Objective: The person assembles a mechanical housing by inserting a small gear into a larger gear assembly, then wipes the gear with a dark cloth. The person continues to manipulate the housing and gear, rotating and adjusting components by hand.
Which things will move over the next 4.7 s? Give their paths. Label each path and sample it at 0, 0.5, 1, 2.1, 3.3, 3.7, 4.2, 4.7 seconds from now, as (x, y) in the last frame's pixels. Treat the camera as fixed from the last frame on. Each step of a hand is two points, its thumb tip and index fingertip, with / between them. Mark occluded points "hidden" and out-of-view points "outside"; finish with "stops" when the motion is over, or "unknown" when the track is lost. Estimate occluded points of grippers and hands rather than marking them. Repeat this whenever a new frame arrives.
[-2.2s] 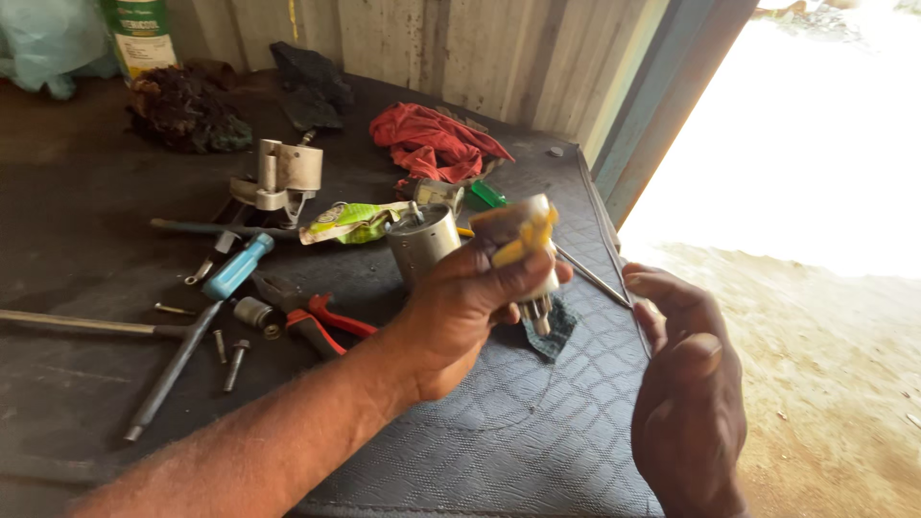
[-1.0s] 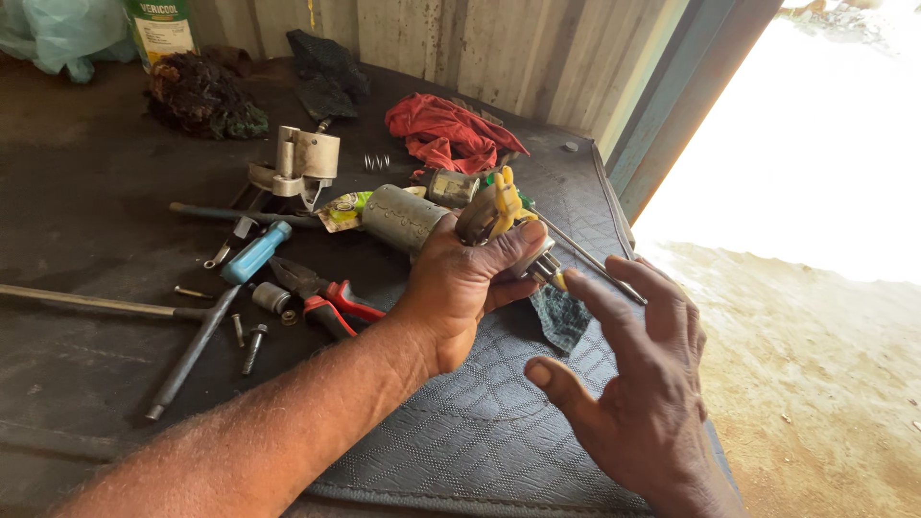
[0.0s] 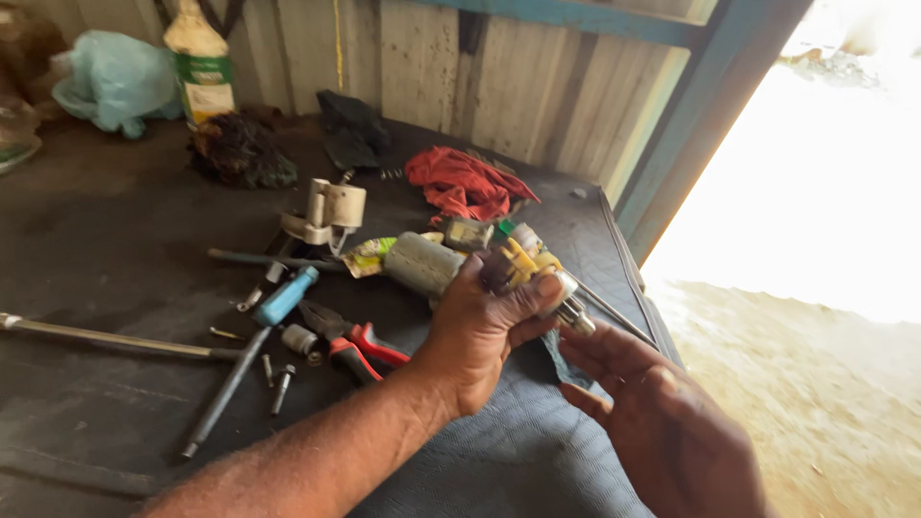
drive gear assembly with ring gear and yellow lever: (532, 276) (524, 275) (520, 269) (518, 259) (602, 267) (621, 257) (732, 242) (623, 303)
cast metal housing: (327, 213) (327, 213) (327, 213) (327, 213) (340, 199) (376, 158) (579, 372) (569, 369)
dark blue-green cloth: (570, 364) (570, 364) (570, 364) (559, 337) (551, 339) stops
left hand: (548, 278)/(534, 257) (547, 279)/(524, 267) (546, 274)/(534, 271) (542, 279)/(518, 217) (369, 207)/(296, 171) (376, 167)/(366, 122) (550, 434)/(585, 342) (519, 401)/(572, 337)
right hand: (670, 372)/(589, 329) (585, 387)/(587, 322) (560, 399)/(565, 336) (563, 394)/(564, 357) (637, 248)/(631, 249) (662, 242)/(651, 241) (782, 239)/(761, 221) (660, 331)/(629, 237)

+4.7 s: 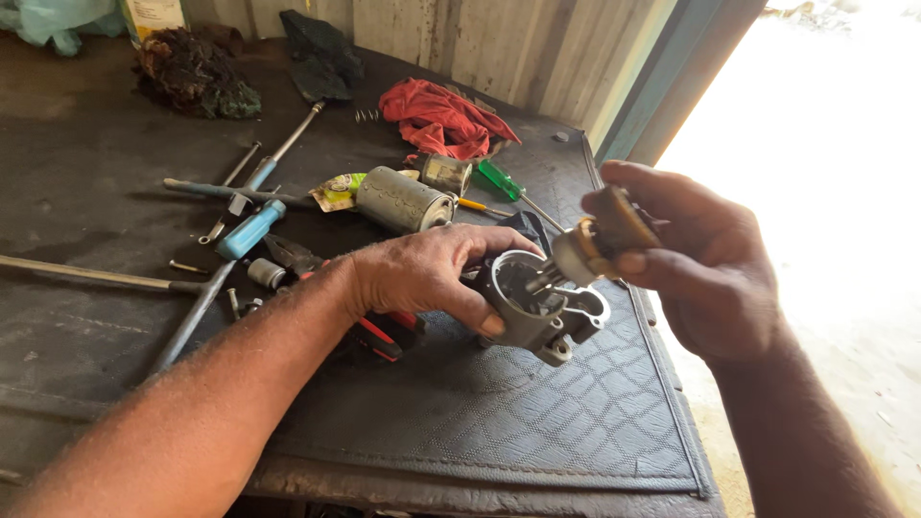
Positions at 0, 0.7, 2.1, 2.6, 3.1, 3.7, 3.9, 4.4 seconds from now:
drive gear assembly with ring gear and yellow lever: (597, 242) (545, 267) (537, 252) (531, 245) (531, 247) (530, 254) (529, 260) (512, 266)
cast metal housing: (541, 307) (534, 310) (529, 297) (532, 300) (533, 301) (531, 303) (540, 299) (514, 306)
left hand: (492, 336)/(546, 277) (495, 334)/(556, 270) (511, 300)/(544, 258) (508, 310)/(546, 262) (508, 313)/(545, 261) (500, 311)/(540, 254) (492, 316)/(542, 259) (500, 264)/(529, 270)
right hand: (632, 268)/(608, 175) (539, 326)/(530, 200) (535, 266)/(551, 212) (537, 266)/(566, 213) (544, 267)/(573, 213) (542, 278)/(559, 200) (565, 258)/(568, 191) (512, 336)/(576, 215)

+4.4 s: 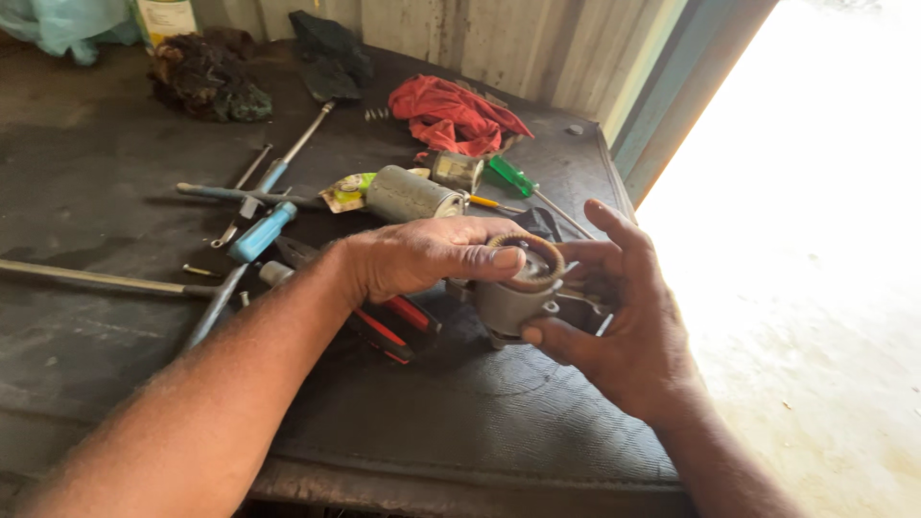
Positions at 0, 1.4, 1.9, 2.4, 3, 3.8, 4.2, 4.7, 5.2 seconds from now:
drive gear assembly with ring gear and yellow lever: (527, 263) (480, 261) (479, 266) (479, 265) (480, 265) (504, 268) (497, 268) (491, 259) (322, 100)
cast metal housing: (530, 305) (519, 307) (518, 305) (515, 305) (514, 304) (530, 308) (523, 309) (525, 308) (366, 116)
dark blue-green cloth: (540, 226) (540, 226) (540, 226) (540, 226) (540, 226) (540, 226) (540, 226) (540, 226) (534, 271)
left hand: (514, 262)/(544, 267) (476, 303)/(490, 238) (466, 304)/(496, 241) (459, 307)/(510, 244) (460, 306)/(506, 244) (495, 309)/(529, 245) (478, 307)/(526, 253) (490, 339)/(538, 252) (321, 92)/outside
right hand: (528, 336)/(593, 210) (489, 337)/(578, 228) (495, 336)/(578, 223) (498, 335)/(581, 223) (498, 339)/(580, 224) (548, 321)/(589, 224) (538, 321)/(588, 218) (556, 302)/(627, 206) (527, 303)/(528, 282)

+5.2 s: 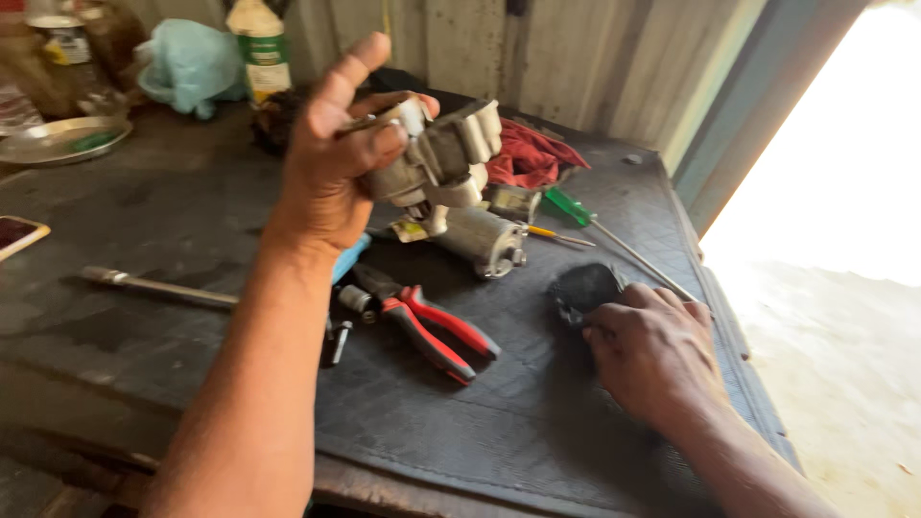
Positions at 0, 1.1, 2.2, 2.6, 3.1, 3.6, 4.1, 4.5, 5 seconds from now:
drive gear assembly with ring gear and yellow lever: (396, 144) (532, 358) (515, 355) (515, 355) (515, 355) (524, 361) (517, 287) (534, 309) (510, 307)
cast metal housing: (435, 158) (564, 339) (554, 329) (554, 329) (554, 329) (565, 337) (556, 333) (571, 357) (558, 348)
dark blue-green cloth: (590, 299) (614, 298) (613, 289) stops
small dark rubber block: hidden hidden hidden hidden (630, 279) (636, 278) (624, 281) (617, 291) (618, 293)
left hand: (397, 139)/(386, 40) (563, 369)/(621, 258) (330, 170)/(330, 166) (577, 298)/(593, 192) (506, 411)/(581, 278) (501, 395)/(565, 279) (513, 337)/(549, 265) (510, 378)/(575, 261) (493, 379)/(545, 298)
right hand: (583, 332)/(584, 310) (656, 330)/(638, 311) (644, 303)/(642, 278) (578, 337)/(617, 281) (644, 279)/(638, 242) (663, 283)/(638, 251) (651, 286)/(625, 254) (644, 298)/(626, 257) (638, 304)/(619, 262)

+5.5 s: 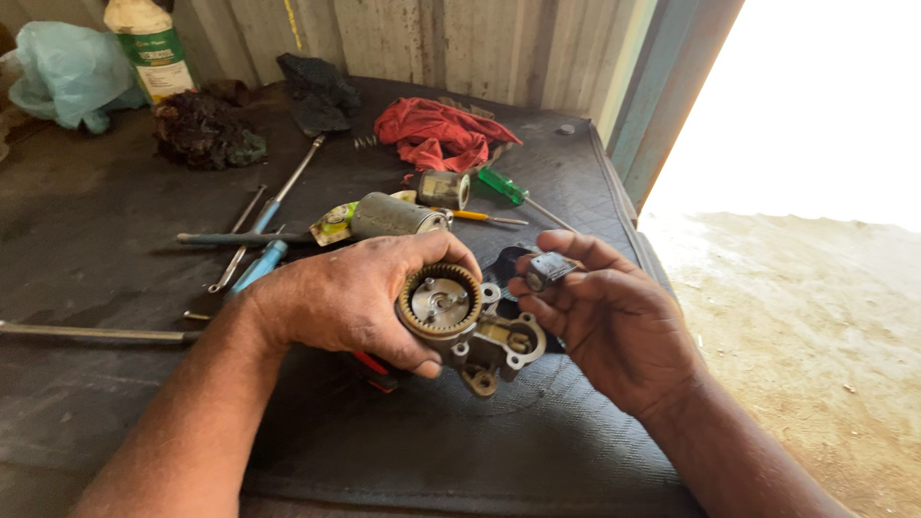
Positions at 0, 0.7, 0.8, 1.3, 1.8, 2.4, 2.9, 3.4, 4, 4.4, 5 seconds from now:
drive gear assembly with ring gear and yellow lever: (440, 301) (451, 294) (452, 294) (466, 291) (465, 294) (460, 291) (449, 294) (439, 299) (416, 298) (412, 289) (405, 292)
cast metal housing: (485, 340) (471, 341) (473, 343) (482, 338) (485, 339) (479, 338) (474, 340) (473, 337) (469, 324) (460, 322) (451, 323)
small dark rubber block: (547, 270) (506, 305) (508, 306) (524, 294) (529, 280) (514, 291) (503, 296) (501, 295) (570, 254) (529, 307) hidden
left hand: (431, 379)/(479, 287) (440, 376)/(485, 279) (443, 377)/(488, 280) (462, 374)/(493, 277) (459, 379)/(491, 280) (464, 376)/(488, 275) (458, 355)/(483, 248) (455, 362)/(469, 266) (421, 347)/(438, 270) (409, 338)/(434, 262) (381, 324)/(414, 269)
right hand: (575, 279)/(550, 241) (521, 313)/(525, 286) (521, 314)/(525, 287) (523, 319)/(529, 277) (537, 309)/(542, 261) (515, 317)/(527, 277) (498, 323)/(519, 281) (497, 327)/(523, 274) (574, 271)/(574, 229) (474, 365)/(488, 281) (454, 357)/(471, 286)

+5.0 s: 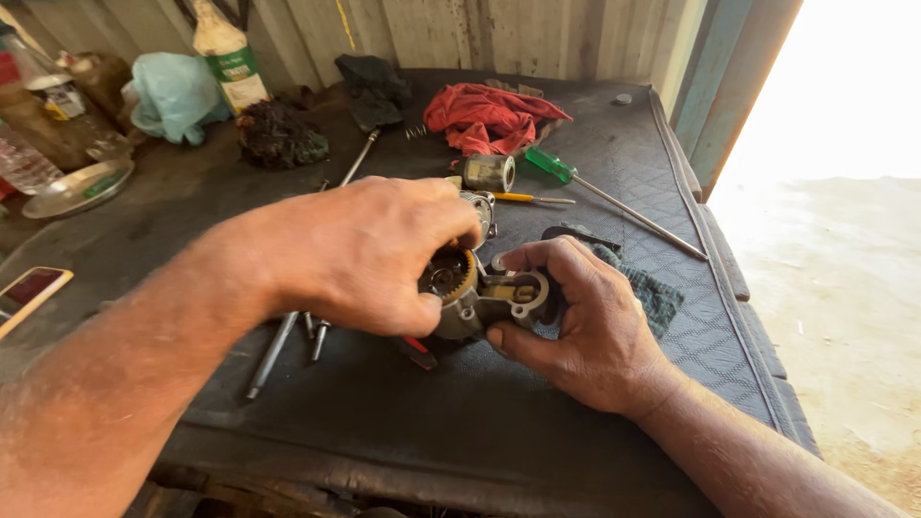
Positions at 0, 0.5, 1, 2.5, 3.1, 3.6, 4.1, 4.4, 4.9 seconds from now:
drive gear assembly with ring gear and yellow lever: (448, 273) (450, 277) (447, 298) (433, 270) (467, 257) (466, 251) (469, 252) (482, 254) (496, 258)
cast metal housing: (486, 302) (488, 303) (493, 305) (494, 302) (507, 306) (511, 311) (516, 320) (525, 324) (524, 327)
small dark rubber block: hidden hidden hidden hidden hidden hidden (601, 258) (598, 246) (565, 281)
left hand: (426, 304)/(456, 251) (426, 316)/(459, 245) (433, 358)/(454, 261) (431, 305)/(428, 188) (477, 292)/(434, 175) (470, 274)/(438, 182) (469, 281)/(446, 191) (488, 285)/(463, 197) (509, 294)/(481, 204)
right hand: (498, 336)/(514, 267) (502, 328)/(516, 265) (504, 330)/(513, 271) (511, 324)/(522, 267) (510, 343)/(533, 267) (518, 328)/(546, 266) (582, 285)/(575, 239) (583, 275)/(599, 197) (561, 312)/(578, 262)

